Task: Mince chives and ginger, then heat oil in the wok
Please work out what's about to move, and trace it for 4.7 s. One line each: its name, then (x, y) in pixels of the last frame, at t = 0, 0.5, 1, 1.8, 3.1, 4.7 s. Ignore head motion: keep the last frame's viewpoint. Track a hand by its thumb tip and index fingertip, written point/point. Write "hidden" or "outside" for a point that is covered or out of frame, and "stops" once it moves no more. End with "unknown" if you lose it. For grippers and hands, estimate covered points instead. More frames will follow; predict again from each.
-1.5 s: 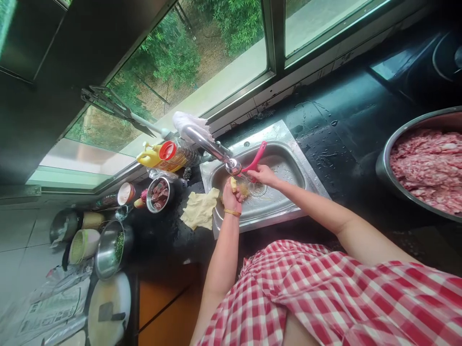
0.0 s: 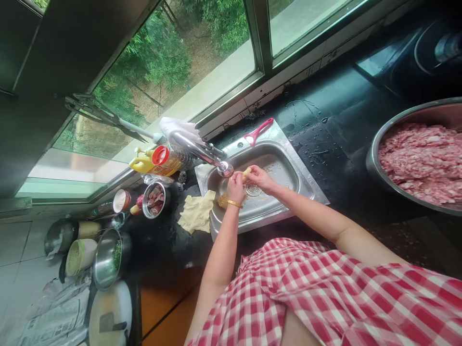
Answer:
right hand: (246, 174)/(247, 172) (245, 176)/(248, 173) (243, 175)/(248, 175) (245, 175)/(246, 172) (244, 174)/(243, 177) (238, 166)/(239, 169)

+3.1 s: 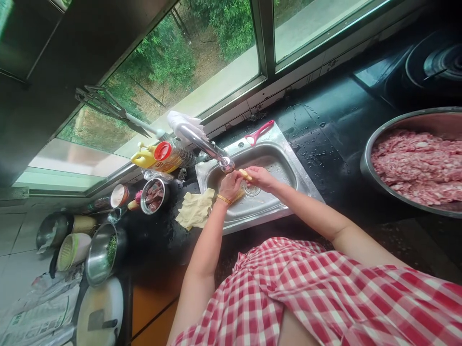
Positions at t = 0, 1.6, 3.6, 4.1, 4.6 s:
peeled ginger piece: (245, 175) (240, 172) hidden (205, 158) (178, 297)
right hand: (245, 171)/(243, 174) (239, 163)/(239, 166) (240, 173)/(240, 174) (266, 188)/(264, 182) unknown

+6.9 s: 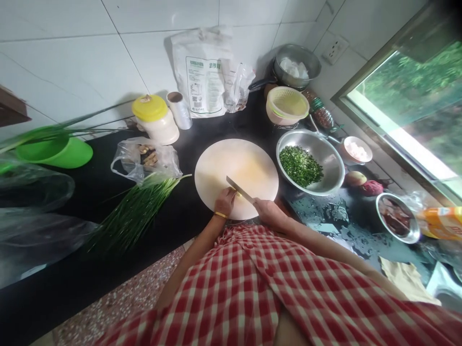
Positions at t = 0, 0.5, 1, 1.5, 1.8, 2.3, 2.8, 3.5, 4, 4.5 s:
steel cleaver with black handle: (240, 189) (231, 181) (230, 181) (232, 184) (230, 181) (228, 182) (233, 183) (231, 182) (226, 181) (230, 183)
right hand: (254, 204)/(254, 206) (246, 196)/(244, 194) (247, 197)/(244, 194) (250, 198)/(247, 196) (245, 196)/(243, 194) (245, 197)/(242, 194) (249, 198)/(247, 196) (248, 196)/(247, 195) (242, 195)/(241, 194) (247, 197)/(246, 196)

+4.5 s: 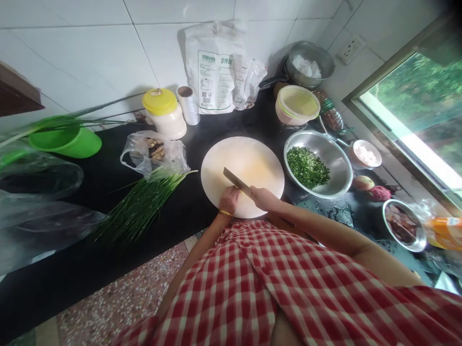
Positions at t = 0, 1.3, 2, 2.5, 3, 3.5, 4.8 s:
peeled ginger piece: hidden (241, 193) (245, 189) (248, 187) (247, 188) (245, 183) (248, 186)
steel cleaver with black handle: (236, 181) (236, 180) (246, 174) (248, 174) (244, 176) (244, 197) (245, 179)
left hand: (240, 191)/(241, 192) (241, 192)/(242, 193) (242, 190)/(243, 189) (245, 189)/(248, 186) (245, 190)/(247, 188) (231, 176)/(233, 175) (246, 188)/(247, 188)
right hand: (252, 195)/(251, 194) (252, 196)/(246, 191) (259, 191)/(258, 189) (262, 193)/(259, 189) (257, 193)/(254, 191) (264, 198)/(256, 194) (259, 198)/(255, 194)

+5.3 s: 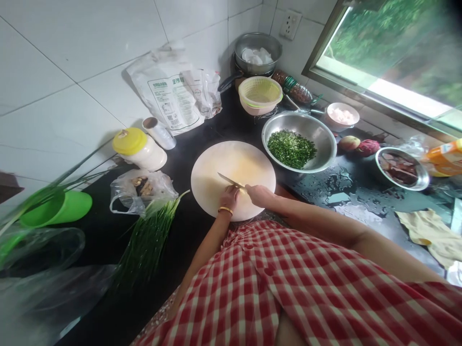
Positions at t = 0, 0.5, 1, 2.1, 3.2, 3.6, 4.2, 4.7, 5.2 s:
peeled ginger piece: (240, 188) (239, 188) (237, 190) (237, 186) (237, 188) (237, 187) (233, 193) (240, 184) (230, 183)
steel cleaver with black handle: (231, 181) (230, 182) (230, 180) (228, 184) (225, 189) (225, 187) (230, 183) (250, 195) (244, 205)
left hand: (238, 191)/(241, 190) (238, 191)/(240, 190) (234, 193)/(235, 190) (236, 193)/(239, 192) (231, 197)/(233, 196) (231, 197)/(233, 197) (229, 198)/(232, 195) (239, 193)/(245, 188) (232, 186)/(229, 182)
right hand: (251, 195)/(247, 191) (250, 194)/(246, 191) (250, 194)/(246, 191) (247, 197)/(242, 193) (247, 201)/(241, 198) (244, 200)/(239, 196) (244, 195)/(243, 193) (274, 198)/(265, 193) (258, 199)/(251, 199)

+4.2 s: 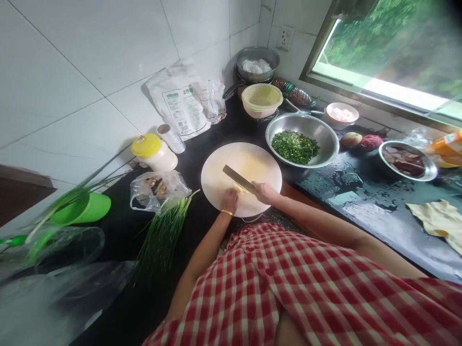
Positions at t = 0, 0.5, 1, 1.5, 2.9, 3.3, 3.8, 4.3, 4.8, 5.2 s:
peeled ginger piece: (241, 189) (246, 181) (237, 180) (234, 185) (243, 190) (241, 191) (240, 190) (240, 189) stops
steel cleaver with black handle: (238, 179) (258, 189) (253, 199) (251, 197) (237, 185) (233, 185) stops
left hand: (237, 194)/(240, 191) (246, 189)/(252, 184) (239, 183)/(236, 180) (231, 179)/(233, 177) (241, 194)/(240, 187) stops
right hand: (251, 189)/(251, 188) (281, 190)/(271, 186) (266, 193)/(259, 193) (266, 187)/(257, 188) (257, 192)/(254, 193) (255, 193)/(251, 193) (254, 192)/(248, 190) stops

